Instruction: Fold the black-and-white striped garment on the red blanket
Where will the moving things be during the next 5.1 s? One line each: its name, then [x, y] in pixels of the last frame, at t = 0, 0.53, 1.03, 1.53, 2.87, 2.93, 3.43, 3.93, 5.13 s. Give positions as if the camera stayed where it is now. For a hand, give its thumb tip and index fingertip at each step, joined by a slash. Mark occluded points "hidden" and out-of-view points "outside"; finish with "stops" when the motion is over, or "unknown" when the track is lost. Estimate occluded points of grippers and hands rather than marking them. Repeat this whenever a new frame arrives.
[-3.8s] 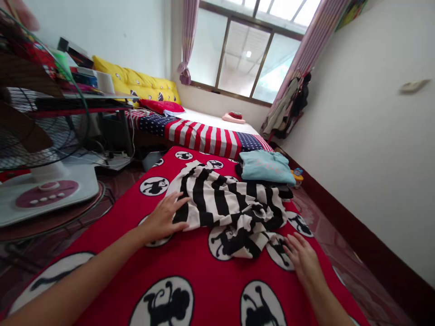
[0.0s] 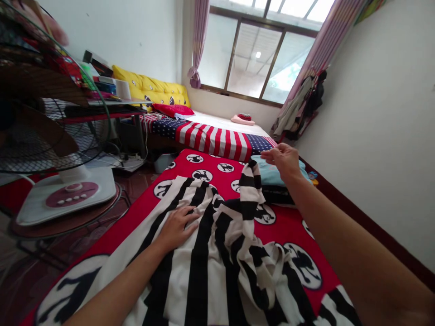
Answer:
black-and-white striped garment: [211, 249] [209, 252] [212, 250] [214, 244] [213, 250] [213, 250] [201, 249] [198, 255] [208, 232]
left hand: [197, 224]/[201, 217] [197, 223]/[201, 216] [190, 215]/[193, 202] [197, 190]/[197, 180] [209, 239]/[211, 217] [206, 248]/[211, 228] [159, 314]/[183, 304] outside [205, 220]/[205, 208]
right hand: [265, 156]/[264, 159] [236, 213]/[244, 212] [270, 203]/[270, 203] [264, 237]/[269, 225] [288, 251]/[284, 251] [295, 255]/[290, 258] [261, 260]/[259, 251] [243, 276]/[234, 271] [223, 201]/[222, 193]

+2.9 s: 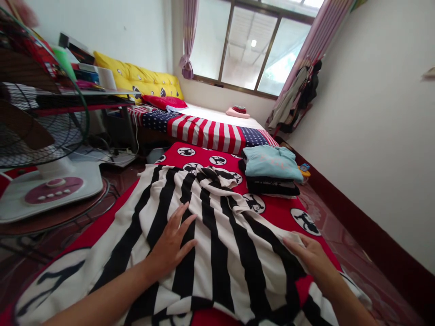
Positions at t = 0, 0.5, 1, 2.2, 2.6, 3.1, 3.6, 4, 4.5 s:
black-and-white striped garment: [200, 240] [188, 239] [183, 245] [197, 222] [197, 228] [197, 233] [189, 224] [193, 223] [194, 224]
left hand: [194, 238]/[198, 219] [144, 303]/[169, 292] [127, 324]/[132, 322] [194, 212]/[194, 200] [186, 212]/[183, 199] [189, 212]/[185, 199] [166, 176]/[169, 178] [168, 171]/[167, 171] [173, 162]/[170, 157]
right hand: [279, 241]/[275, 245] [247, 247]/[246, 239] [229, 263]/[221, 259] [214, 193]/[212, 185] [222, 186]/[225, 178] [234, 200]/[236, 192] [220, 202]/[220, 195] stops

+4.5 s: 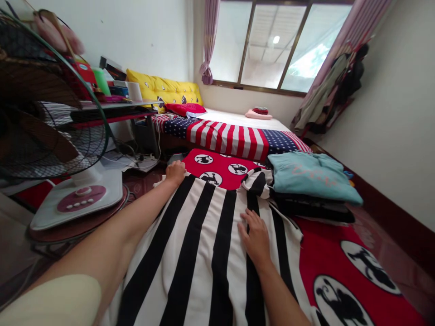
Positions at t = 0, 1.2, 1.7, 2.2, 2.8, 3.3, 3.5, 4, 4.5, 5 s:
black-and-white striped garment: [209, 249] [206, 267] [193, 304] [202, 286] [200, 300] [200, 300] [206, 299] [207, 294] outside [199, 287]
left hand: [188, 172]/[185, 166] [234, 238]/[234, 220] [131, 249]/[140, 241] [132, 232]/[138, 218] [171, 273]/[180, 258] outside outside outside [191, 285]/[189, 246] outside/[265, 293]
right hand: [241, 223]/[240, 215] [268, 224]/[269, 212] [268, 223]/[269, 212] [268, 224]/[269, 212] [266, 226]/[268, 214] outside/[320, 306] outside outside outside/[336, 297] outside/[314, 302]

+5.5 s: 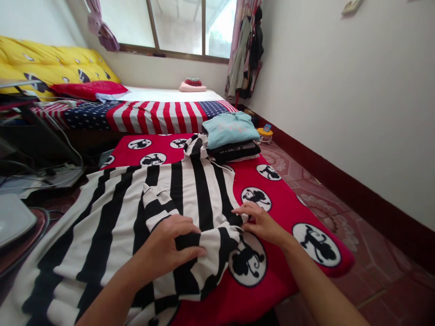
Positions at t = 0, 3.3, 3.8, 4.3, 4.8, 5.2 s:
black-and-white striped garment: [156, 231] [175, 198] [166, 203] [168, 203] [168, 201] [174, 200]
left hand: [203, 247]/[200, 238] [73, 250]/[69, 255] [74, 242]/[63, 238] [61, 250]/[62, 243] [141, 223]/[141, 205] [125, 212]/[113, 198]

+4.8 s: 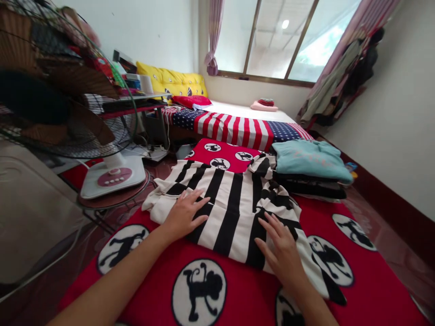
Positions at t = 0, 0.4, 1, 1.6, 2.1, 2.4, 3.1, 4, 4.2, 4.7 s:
left hand: [205, 215]/[207, 200] [194, 200]/[189, 184] [156, 190]/[152, 189] [239, 225]/[244, 211] [238, 225]/[243, 212] [238, 225]/[242, 212] [234, 221]/[236, 208] [170, 191]/[183, 185] [181, 196]/[180, 190] [191, 189]/[186, 181]
right hand: [260, 238]/[259, 222] [257, 236]/[258, 218] [257, 236]/[258, 218] [278, 225]/[275, 218] [274, 191]/[276, 183] [270, 201]/[273, 192] [279, 232]/[279, 237] [245, 224]/[241, 219] [279, 233]/[266, 219] [294, 231]/[288, 229]

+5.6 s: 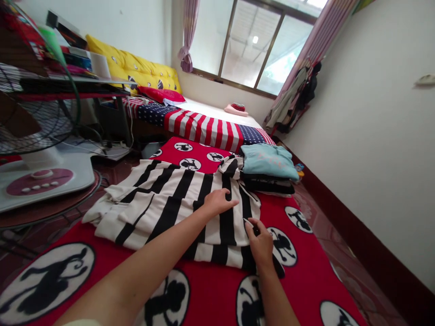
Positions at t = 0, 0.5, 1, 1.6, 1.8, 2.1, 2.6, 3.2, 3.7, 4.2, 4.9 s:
black-and-white striped garment: [189, 210] [190, 209] [193, 210] [197, 210] [195, 210] [189, 210] [189, 210] [189, 212] [191, 212] [184, 248] [183, 233]
left hand: [236, 202]/[230, 194] [227, 200]/[233, 199] [220, 229]/[224, 216] [170, 223]/[172, 204] [175, 220]/[177, 204] [178, 219]/[180, 202] [174, 220]/[175, 202] [134, 248]/[159, 229] [108, 235]/[150, 222] unknown
right hand: [248, 224]/[249, 220] [258, 226]/[260, 227] [216, 228]/[217, 211] [220, 228]/[222, 212] [210, 225]/[215, 209] [188, 228]/[193, 208] [259, 231]/[258, 224] [252, 272]/[247, 235] [266, 251]/[250, 238] outside/[256, 305] [239, 166]/[235, 153]

